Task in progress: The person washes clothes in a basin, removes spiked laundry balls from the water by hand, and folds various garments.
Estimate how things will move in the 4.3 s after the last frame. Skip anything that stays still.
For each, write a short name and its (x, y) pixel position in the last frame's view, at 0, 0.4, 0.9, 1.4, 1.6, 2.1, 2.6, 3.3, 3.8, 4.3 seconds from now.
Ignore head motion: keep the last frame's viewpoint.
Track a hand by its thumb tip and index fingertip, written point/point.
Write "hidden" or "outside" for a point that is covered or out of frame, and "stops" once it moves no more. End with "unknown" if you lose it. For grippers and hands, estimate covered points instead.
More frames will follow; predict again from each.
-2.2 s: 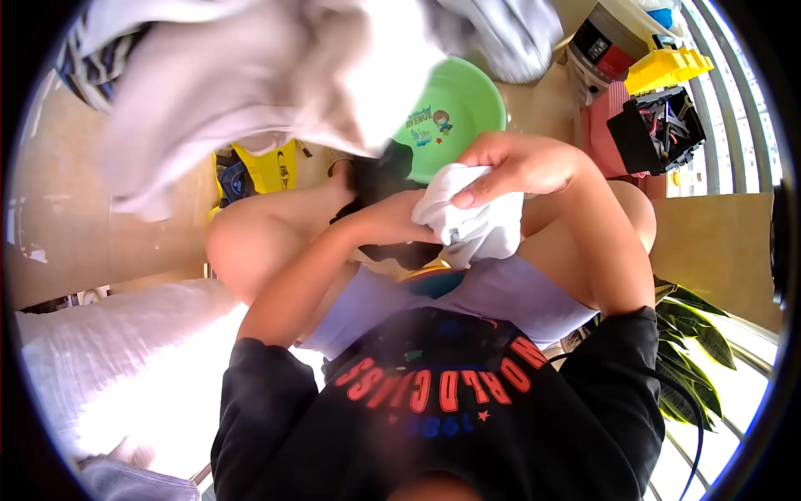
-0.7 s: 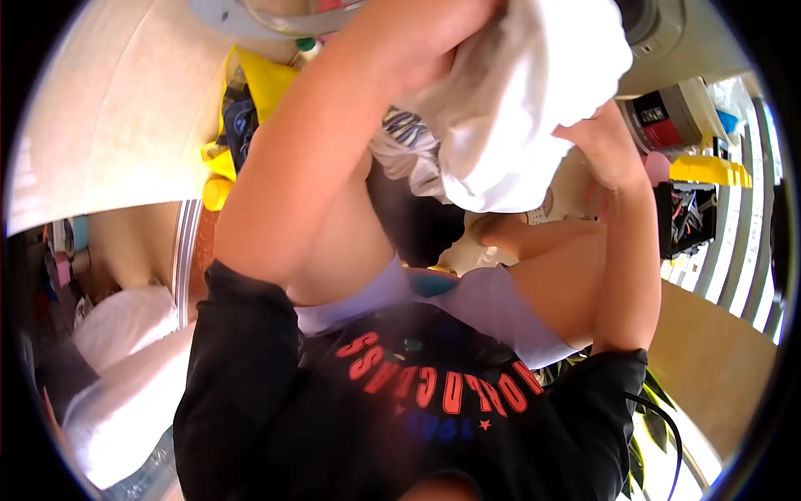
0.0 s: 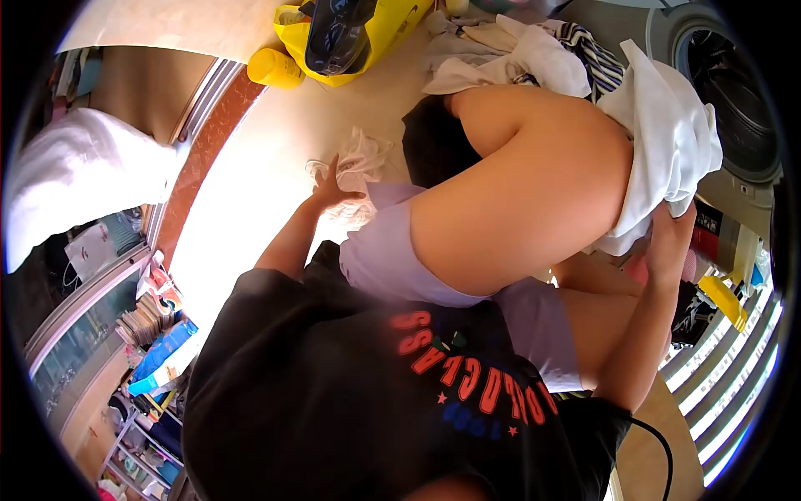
white shirt: (663, 138) (661, 145) (742, 183) (746, 253) (740, 261) (739, 244) (723, 183) (727, 207) (712, 168) (734, 181)
white lace bra: (355, 173) (350, 133) (424, 67) (697, 177) (736, 204) (634, 189) stops
left hand: (359, 198)/(333, 155) (334, 139)/(332, 126) outside (687, 26)/(688, 20) unknown

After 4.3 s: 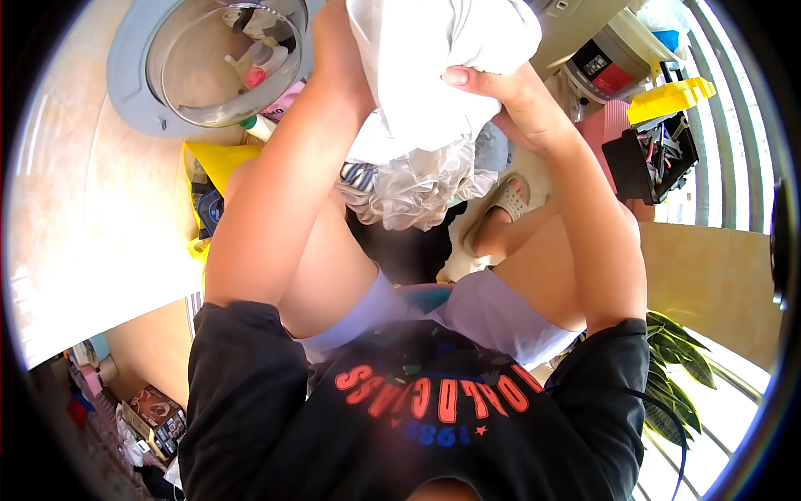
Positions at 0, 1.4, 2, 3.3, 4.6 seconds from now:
white lace bra: (419, 185) (419, 185) (410, 150) (451, 43) (440, 51)
left hand: outside (378, 45)/(391, 35) (339, 147)/(338, 128) outside outside
right hand: (452, 80)/(433, 36) (470, 124)/(460, 116) (438, 100)/(428, 102) (479, 15)/(469, 10) (467, 27)/(455, 21)

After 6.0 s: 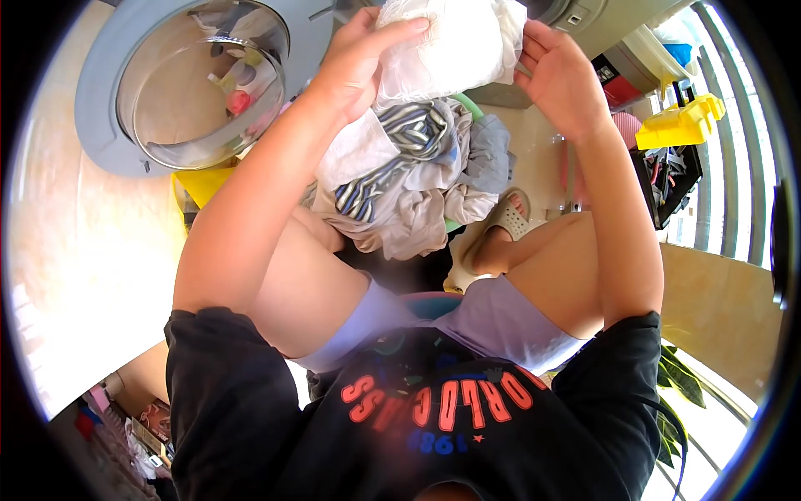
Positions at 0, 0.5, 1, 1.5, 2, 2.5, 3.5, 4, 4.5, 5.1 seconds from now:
white lace bra: (451, 48) (454, 65) (420, 161) hidden hidden hidden hidden hidden hidden hidden
white towel: (357, 150) (357, 150) (357, 150) (353, 150) (353, 156) (400, 88) (457, 71) (399, 51) (445, 100) (442, 103)
left hand: (417, 18)/(418, 14) (417, 37)/(432, 37) (372, 44)/(362, 74) (368, 121)/(353, 107) (347, 165)/(329, 140) (369, 7)/(394, 12) (461, 105)/(456, 66) (372, 1)/outside (418, 63)/(431, 52) (423, 64)/(407, 46)
right hand: (546, 32)/(512, 19) (496, 65)/(469, 54) (443, 105)/(431, 106) (494, 52)/(480, 58) (475, 83)/(457, 90) (435, 89)/(419, 89) (534, 15)/outside (467, 77)/(413, 122) (529, 26)/(472, 24) (460, 52)/(441, 38)

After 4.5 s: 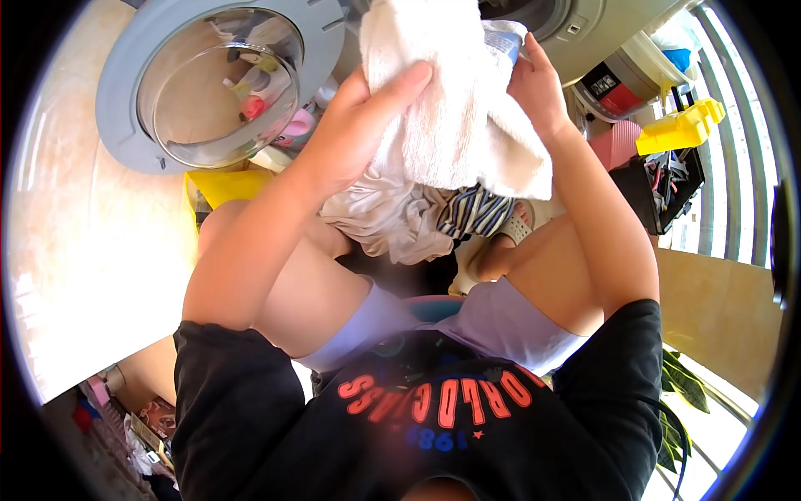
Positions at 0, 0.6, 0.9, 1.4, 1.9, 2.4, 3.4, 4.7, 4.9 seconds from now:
white towel: (448, 106) (446, 109) (428, 118) (454, 15) hidden hidden hidden hidden hidden
striped garment with green trim: (476, 210) (476, 210) (476, 210) (476, 210) (462, 165) (426, 129) (391, 154) (384, 185) (386, 204)
left hand: (421, 70)/(434, 61) (426, 72)/(413, 56) (413, 82)/(407, 64) (357, 63)/(350, 46) (355, 60)/(332, 30) (437, 132)/(439, 88) (418, 41)/(427, 15) (438, 82)/(434, 77) (411, 51)/(427, 43)
right hand: (527, 36)/(474, 36) (461, 61)/(445, 49) (429, 91)/(429, 78) (519, 6)/(510, 6) (467, 170)/(467, 161) (503, 62)/(487, 69) (475, 71)/(469, 61) (468, 51)/(456, 56) (472, 87)/(481, 51)

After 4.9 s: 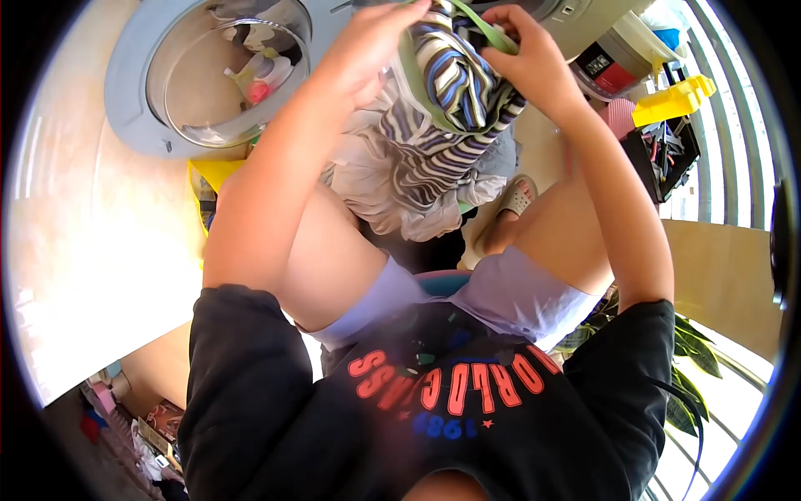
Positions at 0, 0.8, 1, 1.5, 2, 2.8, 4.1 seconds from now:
striped garment with green trim: (451, 100) (492, 64) (503, 70) (504, 72) (518, 61) (541, 146) (485, 135)
left hand: (429, 20)/(441, 16) (433, 45)/(455, 56) (440, 46)/(467, 58) (444, 79)/(471, 23) (477, 114)/(473, 77) (491, 182)/(511, 171) (466, 102)/(488, 92)
right hand: (482, 55)/(489, 24) (534, 35)/(504, 21) (534, 31)/(500, 18) (473, 80)/(449, 75) (542, 58)/(515, 40) (529, 48)/(522, 36) (530, 119)/(532, 111)

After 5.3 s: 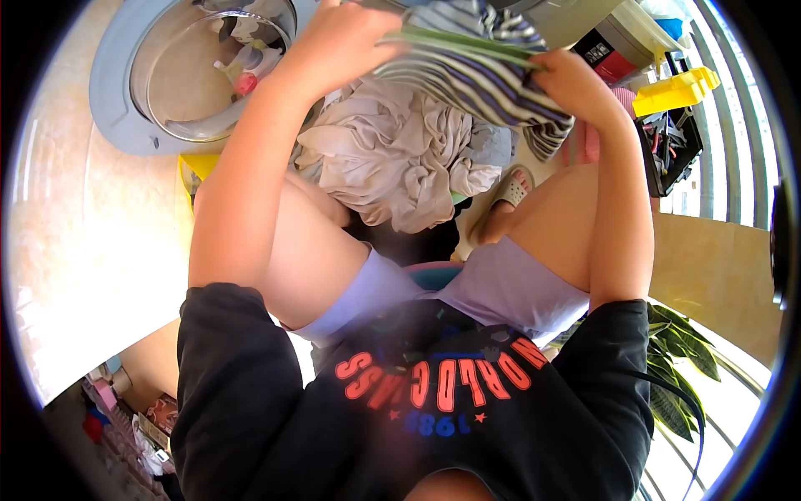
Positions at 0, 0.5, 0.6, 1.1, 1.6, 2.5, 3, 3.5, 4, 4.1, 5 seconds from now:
striped garment with green trim: (469, 63) (446, 44) (456, 36) (448, 45) (449, 42) (468, 89) (418, 73) (505, 57) (501, 67) (505, 74) (510, 65)
left hand: (399, 45)/(392, 34) outside outside outside outside (469, 17)/outside outside (455, 75)/(457, 71) (453, 81)/(455, 78) (462, 88)/(465, 87) (506, 109)/(499, 83)
right hand: (536, 72)/(524, 62) (581, 16)/outside (543, 27)/outside (528, 27)/(531, 5) (582, 17)/outside (496, 25)/(492, 11) (451, 39)/(456, 4) (584, 26)/outside (577, 21)/outside (576, 21)/(549, 1) (558, 28)/(533, 15)

